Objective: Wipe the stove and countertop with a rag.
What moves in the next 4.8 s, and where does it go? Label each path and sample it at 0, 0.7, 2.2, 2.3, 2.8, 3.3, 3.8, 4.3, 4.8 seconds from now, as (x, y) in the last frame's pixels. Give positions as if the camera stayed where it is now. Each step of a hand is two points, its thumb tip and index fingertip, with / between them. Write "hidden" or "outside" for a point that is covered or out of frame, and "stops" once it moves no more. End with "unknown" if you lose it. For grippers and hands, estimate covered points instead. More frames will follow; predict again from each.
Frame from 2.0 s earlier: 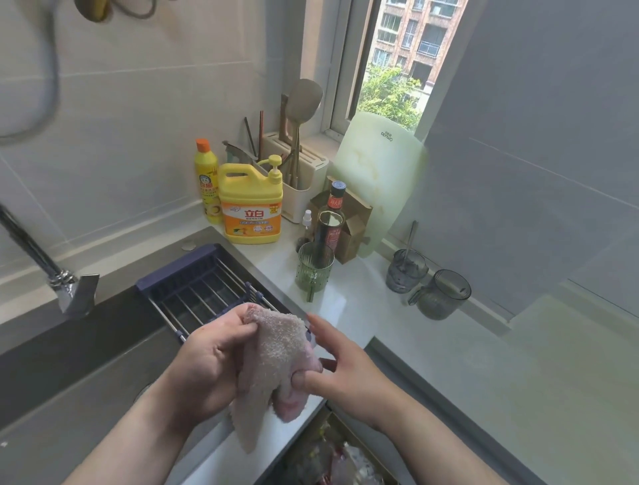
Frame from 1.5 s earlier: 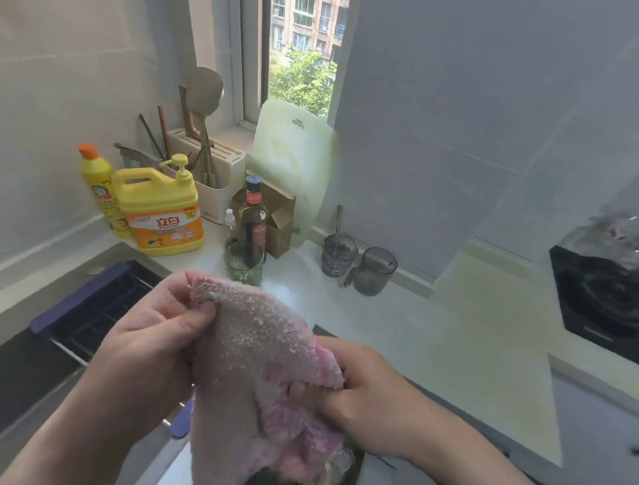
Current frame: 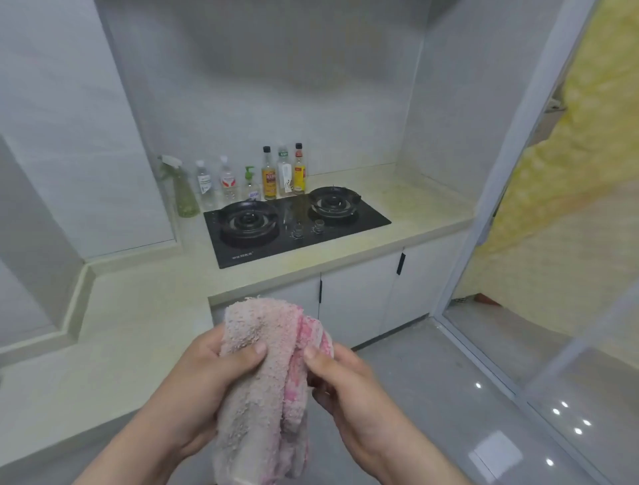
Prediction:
pink and white rag: (268, 385) (301, 241) (449, 191) (455, 190) (466, 191) (458, 197) (462, 205) (453, 210) (453, 214)
left hand: (278, 375)/(283, 339) (303, 231)/(307, 223) (434, 176)/(434, 176) (439, 176)/(439, 176) (451, 178)/(451, 179) (446, 193)/(447, 193) (449, 202)/(447, 203) (438, 209)/(437, 207) (459, 223)/(447, 225)
right hand: (296, 361)/(289, 364) (311, 236)/(311, 239) (461, 175)/(462, 174) (468, 174)/(468, 173) (478, 178)/(478, 178) (470, 191)/(471, 192) (472, 194)/(472, 199) (462, 200)/(459, 201) (459, 216)/(458, 218)

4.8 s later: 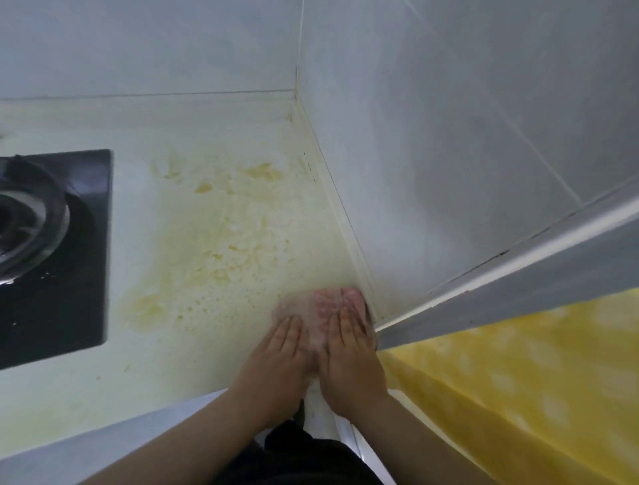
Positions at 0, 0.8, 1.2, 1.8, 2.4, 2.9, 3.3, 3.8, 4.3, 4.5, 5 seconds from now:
pink and white rag: (319, 320) (309, 303) (305, 281) (296, 242) (283, 199) (276, 164) (272, 151) (272, 157) (277, 151) (282, 113) (300, 117)
left hand: (296, 383)/(289, 349) (298, 313)/(291, 258) (300, 292)/(286, 237) (294, 252)/(279, 201) (282, 201)/(268, 159) (276, 167)/(260, 129) (271, 151)/(257, 115) (269, 166)/(261, 132) (276, 146)/(270, 149) (279, 103)/(274, 110) (303, 119)/(304, 103)
right hand: (321, 342)/(337, 322) (315, 303)/(305, 253) (301, 291)/(304, 232) (305, 244)/(298, 201) (293, 196)/(287, 162) (274, 166)/(278, 131) (265, 152)/(274, 118) (270, 158)/(278, 130) (270, 135)/(270, 145) (287, 111)/(277, 105) (306, 132)/(316, 112)

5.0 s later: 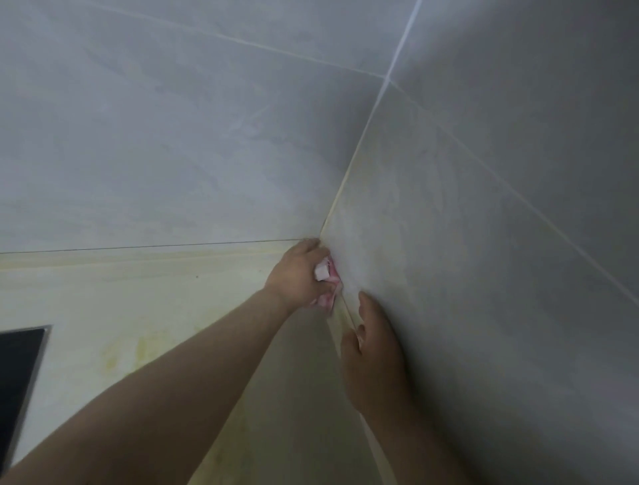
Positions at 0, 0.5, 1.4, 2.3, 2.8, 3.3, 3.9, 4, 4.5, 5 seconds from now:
pink and white rag: (326, 282) (344, 324) (374, 413) outside outside outside outside outside (363, 383) (335, 299)
left hand: (333, 288)/(331, 264) (349, 337)/(346, 308) (378, 420)/(371, 418) outside outside outside outside outside (363, 364)/(357, 375) (327, 289)/(325, 291)
right hand: (351, 334)/(357, 294) (358, 347)/(362, 309) (399, 405)/(389, 370) outside outside outside outside outside (397, 409)/(381, 367) (361, 350)/(364, 325)

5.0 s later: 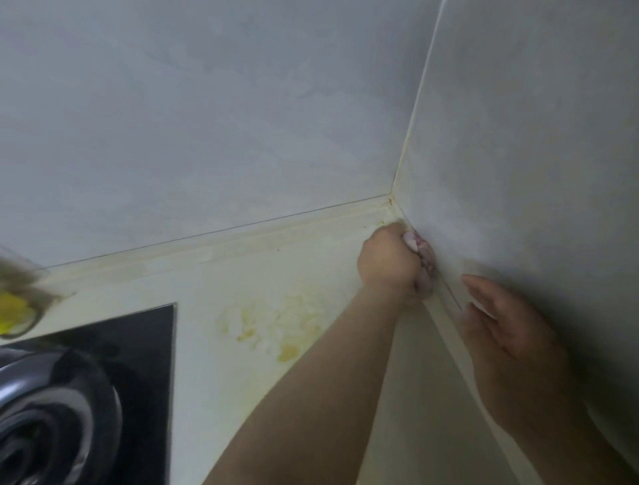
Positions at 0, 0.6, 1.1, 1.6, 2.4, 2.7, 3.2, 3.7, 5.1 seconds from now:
pink and white rag: (419, 255) (398, 226) (400, 224) (400, 235) (371, 216) (354, 214) (341, 220) (353, 227) (332, 231)
left hand: (408, 246)/(406, 248) (388, 201)/(389, 209) (392, 213)/(390, 210) (388, 224)/(388, 228) (290, 268)/(296, 269) (251, 264)/(232, 229) (180, 212)/(166, 155) (175, 211)/(162, 153) (180, 216)/(157, 156)
right hand: (457, 305)/(457, 278) (429, 276)/(431, 239) (430, 259)/(431, 226) (421, 278)/(416, 246) (377, 219)/(383, 214) (355, 236)/(364, 207) (341, 235)/(334, 223) (345, 239)/(344, 221) (323, 244)/(322, 230)

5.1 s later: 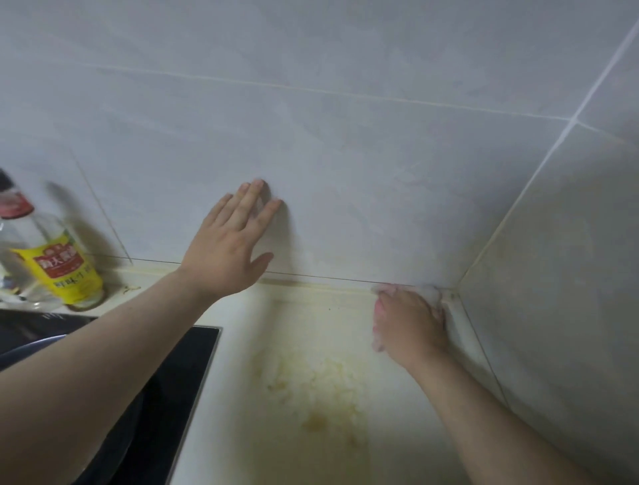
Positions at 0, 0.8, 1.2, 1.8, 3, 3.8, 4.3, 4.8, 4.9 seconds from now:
pink and white rag: (389, 308) (269, 297) (242, 305) (229, 284) (159, 282) (240, 300) (326, 326) (201, 319) (191, 318)
left hand: (265, 251)/(270, 198) (196, 233)/(185, 176) (160, 234)/(164, 187) (99, 279)/(97, 239) outside (64, 304)/(87, 272) (151, 333)/(174, 320) (123, 388)/(139, 352) (115, 377)/(129, 335)
right hand: (379, 318)/(378, 304) (244, 304)/(249, 284) (232, 301)/(231, 293) (187, 288)/(193, 272) (118, 291)/(124, 266) (245, 262)/(234, 255) (325, 333)/(331, 301) (194, 299)/(191, 306) (176, 313)/(166, 321)

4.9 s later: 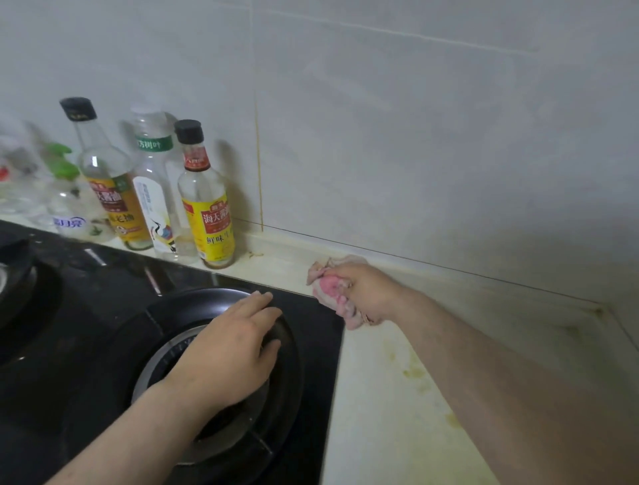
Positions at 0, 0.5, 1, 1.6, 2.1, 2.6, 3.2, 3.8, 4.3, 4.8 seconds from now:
pink and white rag: (337, 290) (313, 287) (247, 267) (339, 293) (374, 306) (485, 334) (512, 347) (372, 340) (445, 380) (492, 398)
left hand: (281, 336)/(288, 298) (252, 337)/(262, 310) (245, 325)/(256, 324) (324, 340)/(310, 276) (333, 346)/(315, 286) (327, 354)/(303, 298) (330, 352)/(308, 295) (330, 348)/(309, 294) (322, 349)/(306, 297) (315, 389)/(307, 332)
right hand: (322, 283)/(314, 289) (317, 292)/(291, 281) (243, 281)/(233, 256) (338, 302)/(320, 281) (367, 308)/(359, 279) (486, 336)/(472, 313) (500, 342)/(503, 358) (364, 335)/(342, 333) (446, 376)/(422, 365) (478, 416)/(458, 375)

